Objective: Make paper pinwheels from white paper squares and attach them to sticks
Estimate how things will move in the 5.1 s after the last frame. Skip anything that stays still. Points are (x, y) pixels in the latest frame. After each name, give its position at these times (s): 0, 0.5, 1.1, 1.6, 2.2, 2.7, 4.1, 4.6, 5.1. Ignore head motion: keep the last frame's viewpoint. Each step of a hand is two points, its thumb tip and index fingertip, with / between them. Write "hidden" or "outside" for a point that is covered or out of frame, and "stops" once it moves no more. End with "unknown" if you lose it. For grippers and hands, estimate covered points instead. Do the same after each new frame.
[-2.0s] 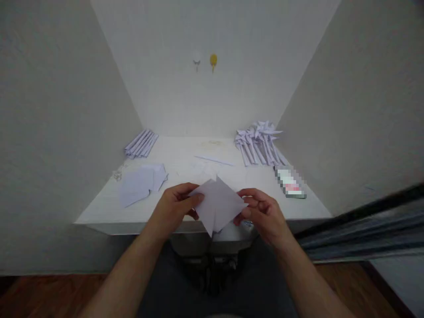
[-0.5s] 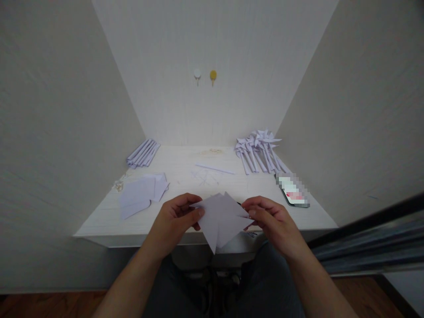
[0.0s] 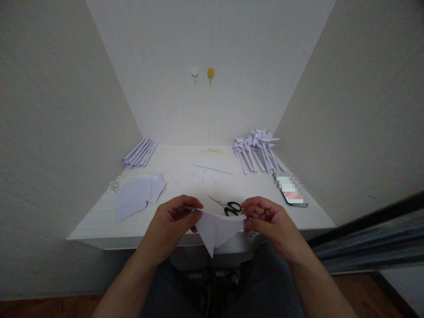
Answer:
white paper square with slits: (217, 230) (217, 227) (216, 225) (219, 222) (222, 227) (223, 229) (219, 221) (219, 224) (214, 218)
left hand: (203, 213)/(201, 208) (204, 214)/(201, 208) (206, 215)/(201, 209) (206, 216)/(201, 207) (201, 214)/(201, 211) (206, 220)/(204, 209) (209, 226)/(209, 202) (218, 216)/(218, 217) (208, 214)/(200, 206)
right hand: (242, 223)/(240, 207) (238, 225)/(239, 214) (240, 223)/(242, 215) (243, 221)/(243, 215) (246, 215)/(247, 211) (245, 216)/(245, 215) (237, 215)/(242, 210) (231, 218)/(234, 209) (218, 215)/(224, 207)

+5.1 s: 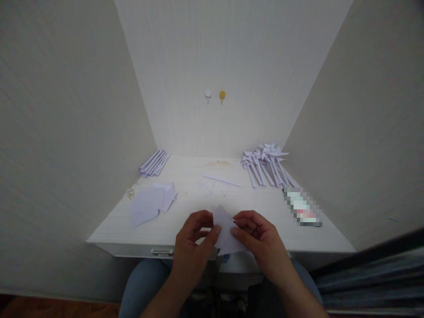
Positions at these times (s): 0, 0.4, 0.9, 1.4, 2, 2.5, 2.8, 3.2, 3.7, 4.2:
white paper square with slits: (225, 231) (222, 238) (225, 252) (225, 255) (225, 266) (223, 262) (221, 252) (223, 234) stops
left hand: (219, 226)/(212, 219) (215, 222)/(213, 220) (217, 225)/(218, 225) (219, 229)/(219, 231) (220, 234)/(218, 229) (221, 231)/(218, 229) (219, 224)/(214, 217) (223, 235)/(221, 238) (222, 233)/(218, 232) (219, 234)/(217, 224)
right hand: (230, 228)/(234, 221) (226, 237)/(230, 231) (228, 234)/(223, 239) (225, 240)/(225, 248) (225, 243)/(227, 255) (223, 247)/(226, 257) (221, 244)/(226, 251) (225, 232)/(227, 240) (224, 238)/(229, 244) (229, 228)/(231, 234)

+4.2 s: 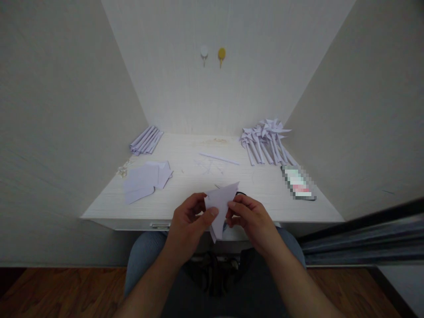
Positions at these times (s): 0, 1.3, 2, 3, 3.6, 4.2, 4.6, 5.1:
white paper square with slits: (220, 205) (210, 197) (214, 193) (208, 194) (208, 195) (209, 198) (212, 200) (208, 202)
left hand: (217, 207)/(215, 199) (213, 208)/(195, 194) (211, 207)/(204, 201) (211, 201)/(195, 203) (208, 203)/(194, 205) (210, 203)/(198, 206) (205, 205)/(204, 200) (210, 200)/(194, 193)
right hand: (228, 202)/(229, 208) (218, 223)/(223, 219) (224, 212)/(226, 218) (226, 218)/(228, 218) (224, 219)/(230, 212) (228, 215)/(231, 211) (233, 216)/(230, 211) (225, 216)/(228, 207)

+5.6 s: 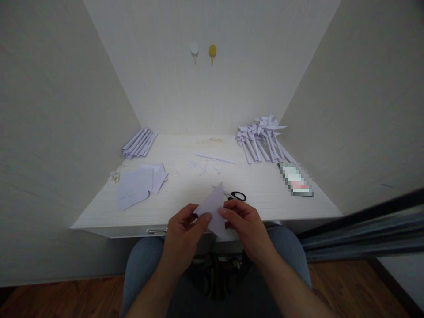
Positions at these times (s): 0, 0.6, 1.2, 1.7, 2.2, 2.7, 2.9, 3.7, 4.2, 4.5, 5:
white paper square with slits: (214, 209) (202, 195) (207, 189) (204, 161) outside (192, 47) (187, 44) (188, 37) (195, 48) (197, 52) (199, 55)
black-handled scissors: (234, 196) (234, 196) (237, 206) (254, 188) (261, 70) (232, 90) (232, 88) (229, 87) (229, 92) (230, 91) (233, 99)
left hand: (215, 212)/(211, 212) (201, 197)/(198, 198) (204, 187)/(204, 184) (202, 160)/(199, 162) outside/(173, 2) (190, 51)/(183, 52) (189, 48)/(183, 50) (193, 45)/(189, 58) (196, 56)/(197, 72) (199, 59)/(197, 80) (201, 66)/(195, 82)
right hand: (219, 207)/(222, 210) (227, 195)/(226, 195) (242, 209)/(244, 212) (242, 193)/(247, 195) (234, 130)/(245, 124) (224, 128)/(242, 123) (223, 127)/(242, 122) (221, 127)/(240, 122) (223, 132)/(242, 125) (228, 132)/(245, 126) (231, 139)/(250, 125)

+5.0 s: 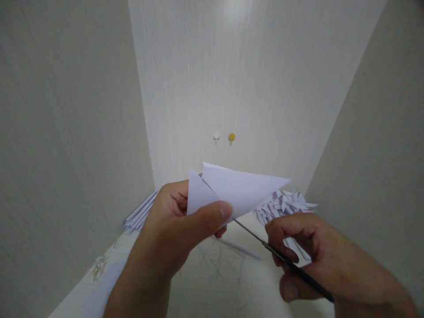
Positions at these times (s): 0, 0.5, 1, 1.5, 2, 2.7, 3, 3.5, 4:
white paper square with slits: (231, 192) (230, 196) (231, 196) (230, 195) (231, 195) (231, 195) (230, 195) (209, 234) outside
black-handled scissors: (278, 254) (279, 254) (278, 252) (279, 253) (280, 254) (281, 257) (278, 253) (261, 283) (262, 302)
left hand: (233, 206)/(224, 226) (233, 210)/(223, 228) (233, 210)/(225, 231) (235, 208)/(226, 230) (234, 206)/(227, 229) (234, 211)/(225, 233) (233, 207)/(225, 226) (216, 247)/(211, 239) outside
right hand: (271, 299)/(296, 263) (270, 293)/(298, 261) (269, 293)/(296, 260) (268, 289)/(296, 261) (271, 297)/(299, 260) (278, 314)/(301, 264) (272, 300)/(299, 265) (257, 297)/(269, 292) (246, 314)/(242, 277)

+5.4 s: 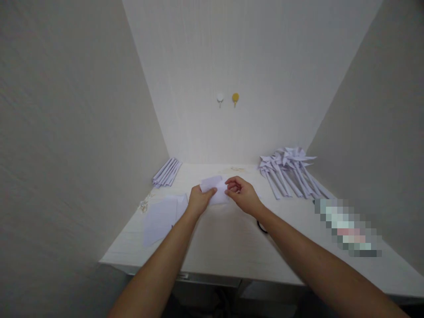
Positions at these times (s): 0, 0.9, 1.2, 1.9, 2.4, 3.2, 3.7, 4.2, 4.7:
white paper square with slits: (215, 189) (147, 185) (169, 171) (244, 139) (251, 150) (266, 154) (251, 165) (250, 166) (248, 169)
small wooden pin: hidden hidden hidden (284, 126) (281, 125) (263, 137) (253, 142) (255, 139) (257, 138)
left hand: (214, 184)/(212, 182) (152, 182)/(148, 181) (173, 167)/(169, 167) (248, 133)/(241, 135) (254, 143)/(250, 148) (251, 140)/(245, 118) (249, 141)/(251, 146) (251, 139)/(251, 142) (253, 135)/(251, 140)

